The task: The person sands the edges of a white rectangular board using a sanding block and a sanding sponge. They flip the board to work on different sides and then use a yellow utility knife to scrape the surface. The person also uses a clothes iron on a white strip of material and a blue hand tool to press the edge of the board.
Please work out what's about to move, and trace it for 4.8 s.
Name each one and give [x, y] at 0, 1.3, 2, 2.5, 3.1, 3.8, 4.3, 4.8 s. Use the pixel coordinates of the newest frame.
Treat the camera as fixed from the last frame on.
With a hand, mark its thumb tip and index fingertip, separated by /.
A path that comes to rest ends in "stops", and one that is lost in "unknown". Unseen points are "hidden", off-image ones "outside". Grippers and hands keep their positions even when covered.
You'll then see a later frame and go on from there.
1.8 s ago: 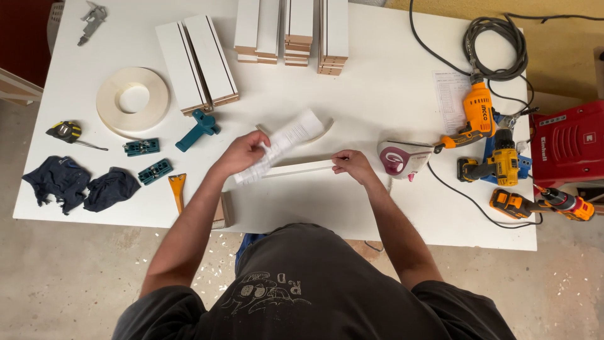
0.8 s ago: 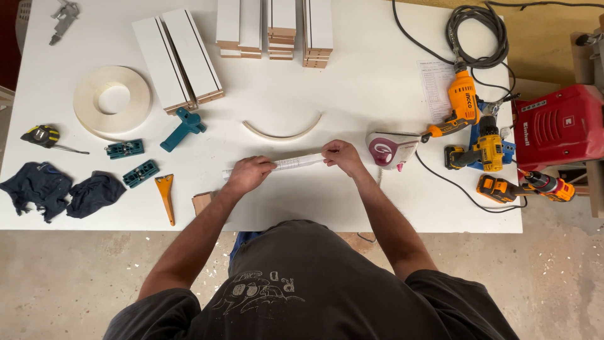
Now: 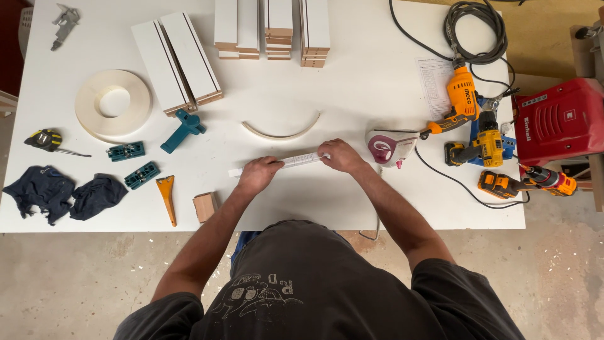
white rectangular grooved board: [297, 162] [299, 163] [288, 166] [251, 176] [257, 175] [279, 171] [266, 174] [251, 177]
folded printed paper sheet: [288, 161] [289, 162] [283, 165] [253, 173] [259, 172] [279, 168] [267, 170] [252, 174]
white and purple clothes iron: [391, 147] [356, 145] [321, 157] [279, 166] [283, 163] [334, 154] [299, 159] [270, 167]
left hand: [277, 167]/[282, 166] [280, 167]/[279, 169] [281, 167]/[281, 168] [224, 171]/[217, 172] [240, 172]/[227, 173] [239, 172]/[227, 174] [237, 173]/[225, 175] [244, 182]/[238, 181]
right hand: [322, 159]/[320, 157] [355, 145]/[369, 146] [311, 155]/[329, 149] [267, 164]/[287, 157] [273, 161]/[294, 154] [328, 152]/[347, 146] [290, 157]/[310, 150] [262, 164]/[282, 157]

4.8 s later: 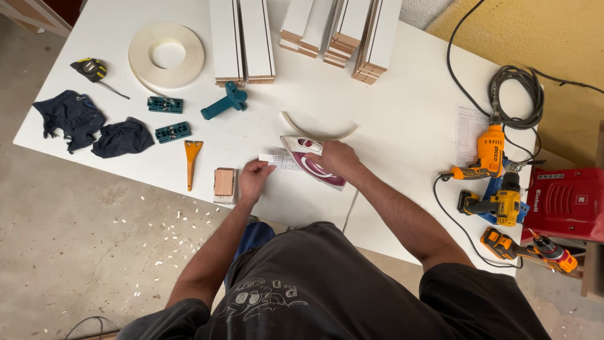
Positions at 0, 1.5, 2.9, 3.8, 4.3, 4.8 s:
white rectangular grooved board: [281, 164] [295, 163] [293, 164] [295, 165] [320, 164] [298, 168]
folded printed paper sheet: [283, 161] [331, 160] [331, 161] [265, 162] [328, 162] [270, 162]
white and purple clothes iron: [313, 160] [276, 157] [276, 159] [279, 159] [266, 158] [292, 161]
left hand: [273, 167]/[267, 165] [259, 170]/[259, 159] [257, 171]/[259, 160] [259, 171]/[258, 158] [260, 171]/[262, 160] [264, 167]/[267, 170]
right hand: [308, 155]/[325, 154] [264, 152]/[283, 149] [263, 154]/[283, 151] [268, 156]/[288, 153] [254, 154]/[273, 151] [284, 155]/[300, 154]

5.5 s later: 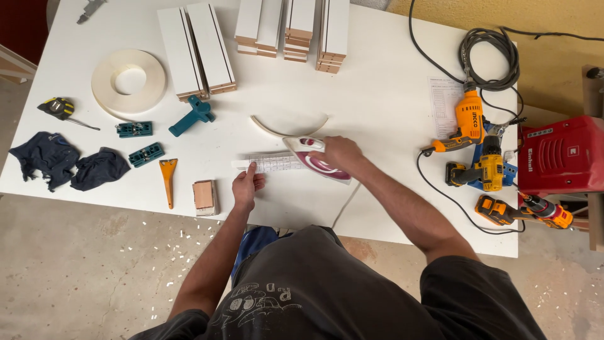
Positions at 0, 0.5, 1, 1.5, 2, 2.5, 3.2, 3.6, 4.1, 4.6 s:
folded printed paper sheet: [280, 162] [279, 165] [252, 135] stops
white and purple clothes iron: [317, 158] [312, 159] [380, 130] [388, 150] [382, 153] stops
small wooden block: [203, 195] [203, 195] [203, 195] [209, 188] [280, 201] [336, 156] [287, 158] [238, 164] [271, 167] [328, 157]
left hand: [253, 164]/[256, 175] [259, 168]/[258, 176] [215, 139]/[202, 142] [216, 196]/[202, 185] [293, 210]/[284, 190] [250, 177]/[236, 161] [249, 171]/[243, 167] stops
right hand: [309, 154]/[327, 149] [303, 156]/[320, 151] [381, 145]/[398, 145] [379, 167]/[387, 171] [306, 220]/[313, 183] [330, 169]/[334, 149] [286, 168]/[285, 152] [238, 174]/[238, 155] [273, 176]/[272, 156] [328, 165]/[334, 146]

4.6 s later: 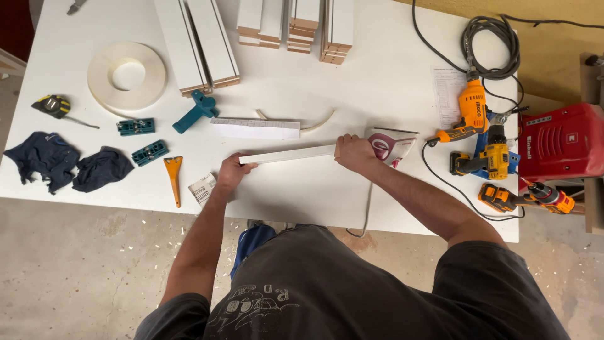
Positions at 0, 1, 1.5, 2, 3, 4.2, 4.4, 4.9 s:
white rectangular grooved board: [293, 155] [292, 157] [277, 159] [288, 157] [279, 147] [296, 186] [272, 211] [271, 292]
small wooden block: [338, 151] [250, 162] hidden hidden [303, 175] [316, 179] stops
teal edge band end cutter with handle: [196, 111] [196, 111] [196, 111] [196, 111] [196, 111] [206, 148] [214, 184] [208, 289]
left hand: [257, 167]/[252, 162] [254, 168]/[253, 163] [256, 166]/[252, 162] [256, 168]/[251, 163] [252, 178]/[250, 176] [217, 149]/[213, 142] [219, 192]/[213, 173] [231, 291]/[205, 272]
right hand: [338, 159]/[344, 140] [251, 171]/[249, 154] [272, 168]/[271, 153] [324, 153]/[327, 149] [296, 166]/[299, 150] [295, 173]/[299, 164] [265, 196]/[268, 195] [255, 287]/[254, 280]

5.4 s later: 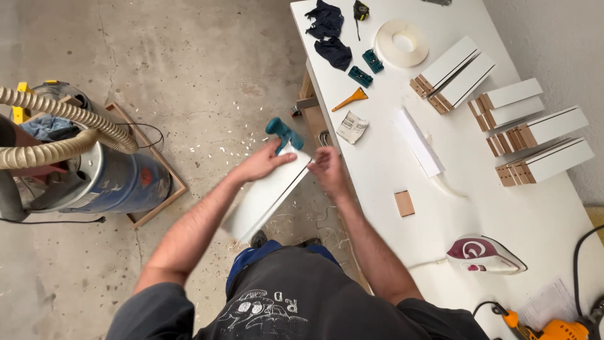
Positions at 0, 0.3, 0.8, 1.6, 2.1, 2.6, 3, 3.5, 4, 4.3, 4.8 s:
white rectangular grooved board: [267, 194] [228, 214] [240, 201] [251, 199] [250, 191] [217, 204] [215, 212] [263, 181] [341, 184] [368, 189] [398, 209]
teal edge band end cutter with handle: [284, 135] [275, 172] [252, 138] [229, 160] [232, 137] [258, 159] [259, 174] [234, 144] [264, 152] [322, 123] [383, 110]
left hand: [299, 167]/[292, 160] [276, 195]/[270, 187] [266, 161]/[259, 160] [213, 134]/[250, 158] [246, 130]/[255, 146] [254, 192]/[258, 177] [254, 202]/[258, 189] [222, 135]/[252, 143] [263, 166]/[256, 159] [316, 135]/[310, 128] [374, 112]/[379, 102]
right hand: [305, 161]/[316, 152] [274, 201]/[271, 152] [249, 203]/[253, 201] [261, 205]/[257, 191] [256, 195]/[249, 187] [265, 195]/[271, 135] [254, 203]/[245, 153] [264, 189]/[266, 178] [344, 173]/[344, 165] [376, 181]/[360, 174] [410, 211]/[405, 216]

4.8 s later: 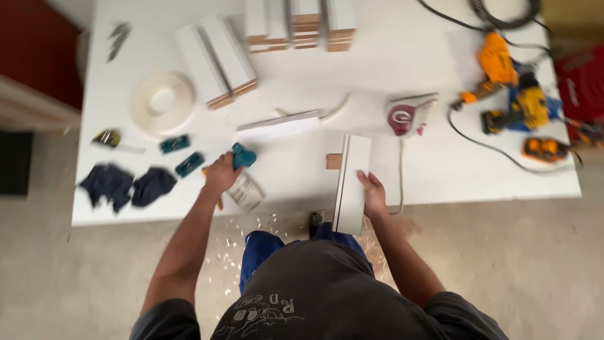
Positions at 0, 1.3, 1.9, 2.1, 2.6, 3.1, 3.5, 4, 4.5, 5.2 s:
white rectangular grooved board: [352, 184] [330, 198] [298, 187] [298, 187] [318, 194] [318, 196] stops
teal edge band end cutter with handle: [242, 156] [224, 132] stops
small teal edge trimmer: [189, 164] [189, 164] [193, 157] [220, 176] [273, 234] [270, 217] [271, 215] [277, 216] [346, 209] [303, 256]
left hand: [242, 166]/[232, 156] [170, 149]/[169, 139] [188, 157]/[196, 150] [213, 174]/[233, 162] [321, 194]/[335, 183] [323, 203]/[338, 189] [323, 204]/[337, 190] [323, 201]/[337, 191] [322, 201]/[336, 194] [316, 216]/[335, 193]
right hand: [357, 172]/[358, 172] [340, 202]/[346, 209] [250, 199]/[247, 198] [213, 184]/[238, 176] [273, 232]/[287, 232] [274, 216]/[286, 217] [274, 212]/[286, 213] [283, 210]/[294, 213] [353, 201]/[363, 207] [309, 247]/[318, 254]

